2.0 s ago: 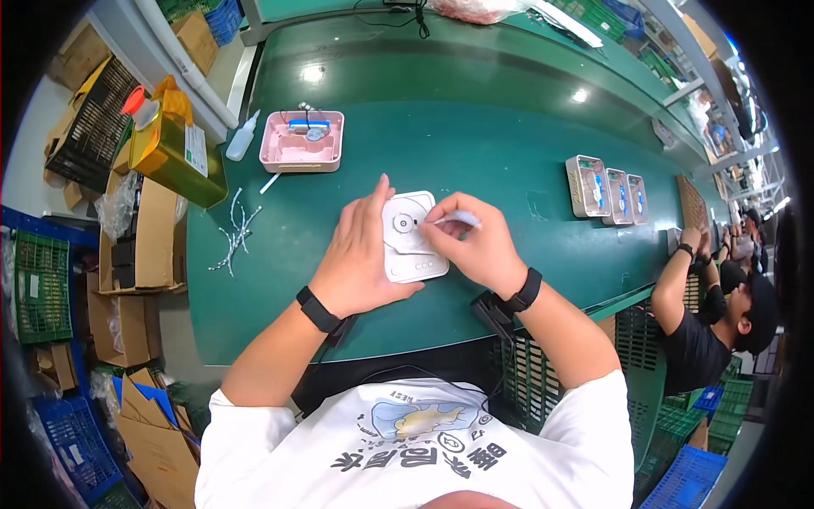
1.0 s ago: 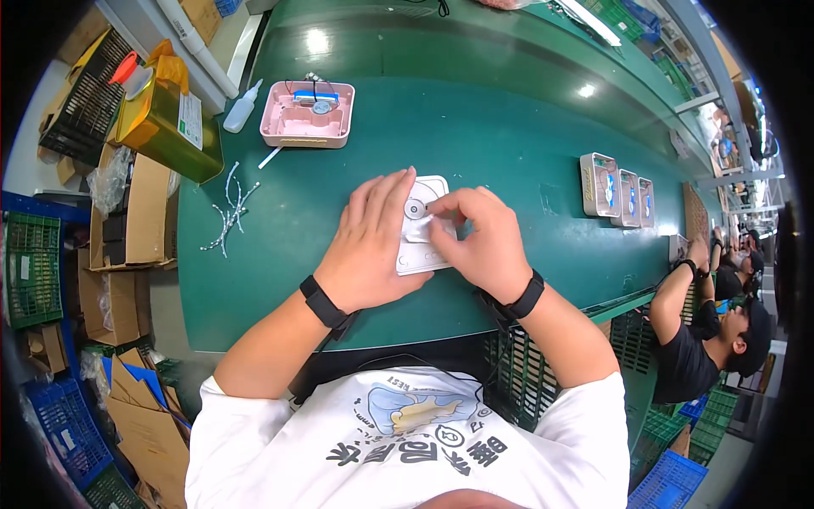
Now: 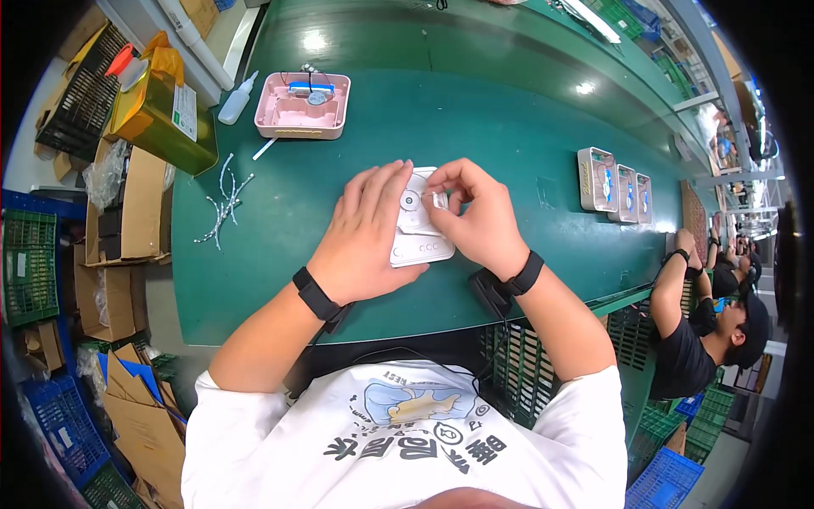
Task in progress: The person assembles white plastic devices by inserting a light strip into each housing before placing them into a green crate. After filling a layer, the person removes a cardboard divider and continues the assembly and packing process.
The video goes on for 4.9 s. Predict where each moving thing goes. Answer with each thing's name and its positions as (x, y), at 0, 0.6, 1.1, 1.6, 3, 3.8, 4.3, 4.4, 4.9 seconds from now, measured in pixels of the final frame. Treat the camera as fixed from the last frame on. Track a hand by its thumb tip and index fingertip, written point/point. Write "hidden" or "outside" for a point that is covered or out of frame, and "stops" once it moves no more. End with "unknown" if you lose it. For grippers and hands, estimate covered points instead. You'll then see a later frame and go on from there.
right hand: (432, 202)/(435, 190) (428, 202)/(423, 182) (433, 210)/(406, 194) (426, 211)/(401, 197) (425, 234)/(434, 227) (443, 230)/(444, 216) (443, 226)/(446, 213) (444, 225)/(448, 212) (438, 225)/(442, 208)

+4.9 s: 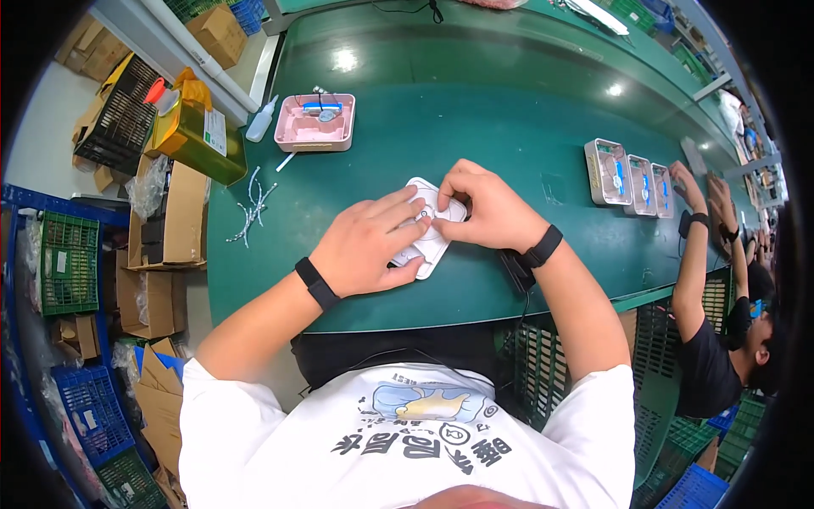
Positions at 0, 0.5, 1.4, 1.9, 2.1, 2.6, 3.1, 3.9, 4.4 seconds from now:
white plastic device housing: (424, 228) (425, 235) (392, 232) (555, 158) (590, 167) (642, 189) stops
white plastic device housing: hidden hidden hidden hidden hidden (573, 407) (529, 391) (497, 251) (316, 243)
white plastic device housing: hidden hidden hidden hidden hidden (572, 438) (524, 428) (541, 338) (401, 248)
left hand: (417, 260)/(423, 227) (423, 248)/(418, 241) (402, 236)/(405, 199) (398, 172)/(409, 176) (405, 197)/(410, 185) (381, 198)/(395, 174) (371, 181)/(381, 164) (479, 331)/(462, 217) (287, 241)/(306, 209)
right hand: (443, 225)/(446, 209) (448, 227)/(450, 219) (417, 249)/(410, 186) (539, 165)/(574, 144) (580, 165)/(602, 157) (657, 400)/(651, 405) (546, 395)/(550, 402) (571, 233)/(570, 240) (331, 190)/(359, 184)

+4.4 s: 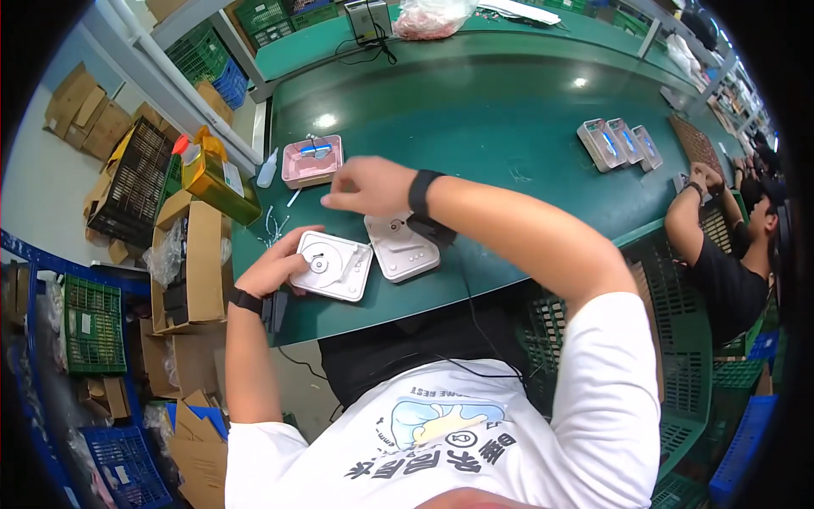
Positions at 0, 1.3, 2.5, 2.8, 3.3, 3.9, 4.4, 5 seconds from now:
white plastic device housing: (331, 265) (312, 241) stops
white plastic device housing: (402, 244) (385, 233) (381, 256) stops
white plastic device housing: hidden (576, 428) (534, 192) (429, 193) (433, 231) stops
white plastic device housing: hidden (576, 461) (574, 253) (516, 225) (494, 191) (478, 199) (471, 193) (469, 189)
left hand: (304, 261)/(317, 234) (361, 263)/(382, 214) (437, 221)/(431, 176) (411, 161)/(412, 157) (441, 199)/(436, 167) (461, 193)/(459, 157) (452, 183)/(445, 174) (448, 186)/(445, 174)
right hand: (335, 204)/(357, 200) (590, 420)/(595, 430) (560, 170)/(555, 189) (474, 151)/(493, 177) (453, 132)/(459, 144) (493, 157)/(484, 145) (476, 180)/(472, 175) (479, 172)/(482, 165)

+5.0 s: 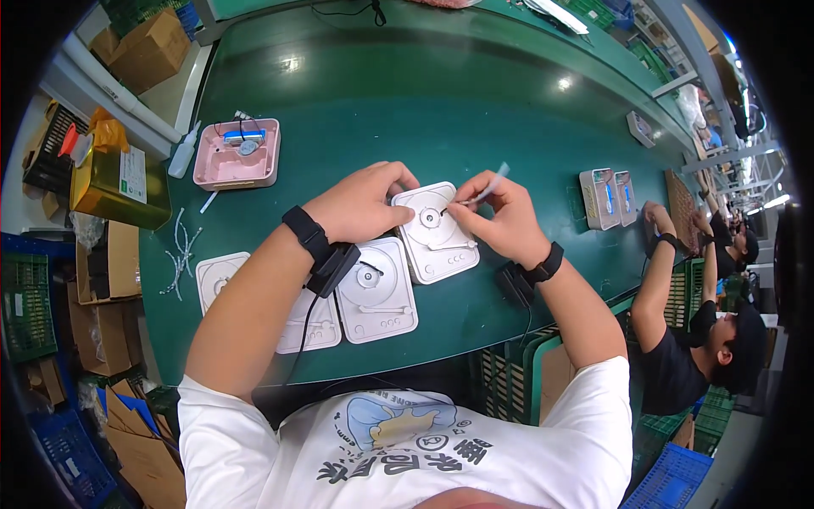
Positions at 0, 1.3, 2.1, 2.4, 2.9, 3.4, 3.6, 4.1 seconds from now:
left hand: (408, 215)/(408, 193) (410, 213)/(411, 188) (410, 212)/(411, 188) (410, 212)/(411, 188) (408, 213)/(410, 189) (419, 205)/(410, 194) (403, 221)/(390, 216) (408, 210)/(404, 205)
right hand: (453, 207)/(459, 199) (446, 231)/(443, 218) (455, 218)/(462, 212) (451, 223)/(459, 216) (450, 217)/(450, 196) (452, 218)/(440, 191) (461, 223)/(437, 202) (453, 225)/(422, 210)

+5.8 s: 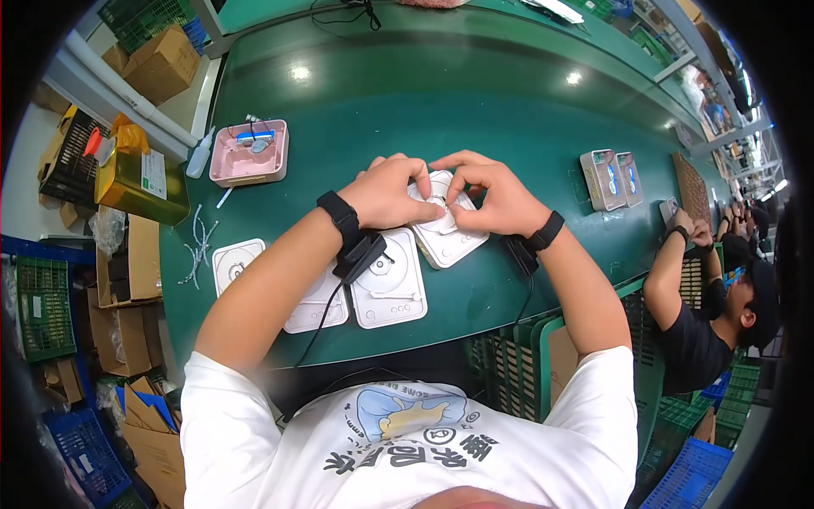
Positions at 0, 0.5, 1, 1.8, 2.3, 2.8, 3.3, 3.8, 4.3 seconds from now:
white plastic device housing: (445, 220) (449, 226) (450, 220) (458, 194) (458, 191) (441, 195) (448, 173) (555, 155) (587, 181)
left hand: (439, 220)/(418, 198) (438, 222)/(411, 201) (440, 210)/(422, 194) (436, 199)/(433, 193) (438, 203)/(435, 198) (438, 192)/(433, 168) (432, 124)/(441, 146) (361, 162)/(361, 153) (371, 170)/(371, 161)
right hand: (459, 216)/(457, 206) (456, 217)/(453, 207) (457, 204)/(461, 193) (463, 192)/(470, 194) (466, 199)/(469, 197) (464, 199)/(469, 197) (448, 199)/(460, 129) (536, 167)/(565, 151) (386, 274)/(380, 237)

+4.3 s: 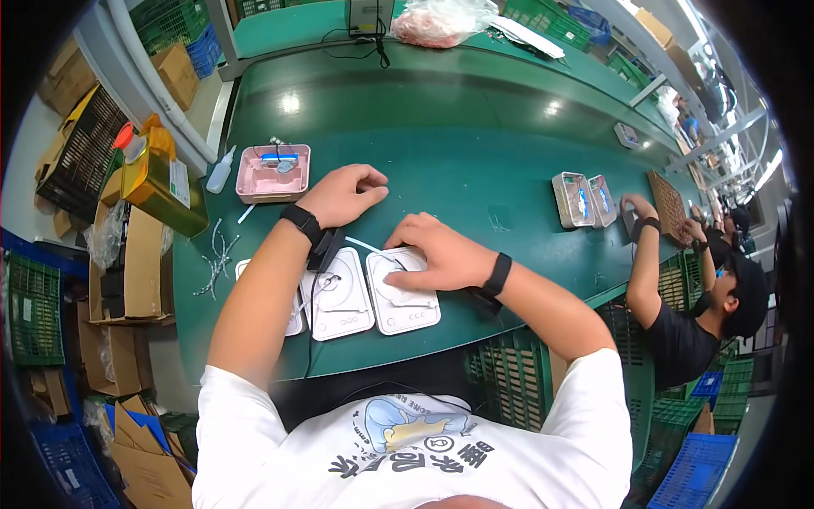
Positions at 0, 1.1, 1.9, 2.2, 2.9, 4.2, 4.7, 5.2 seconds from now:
white plastic device housing: (402, 290) (415, 238) (416, 239) (415, 241) (416, 241) (414, 241) (409, 242) (419, 243)
left hand: (384, 193)/(382, 186) (398, 217)/(395, 199) (399, 224)/(396, 203) (399, 223)/(396, 207) (399, 224)/(395, 208) (398, 242)/(390, 240) (406, 227)/(404, 219) (408, 234)/(404, 225)
right hand: (401, 286)/(394, 254) (427, 228)/(431, 214) (429, 230)/(436, 221) (429, 228)/(437, 220) (430, 227)/(435, 212) (434, 237)/(408, 222) (411, 250)/(411, 238) (436, 238)/(434, 229)

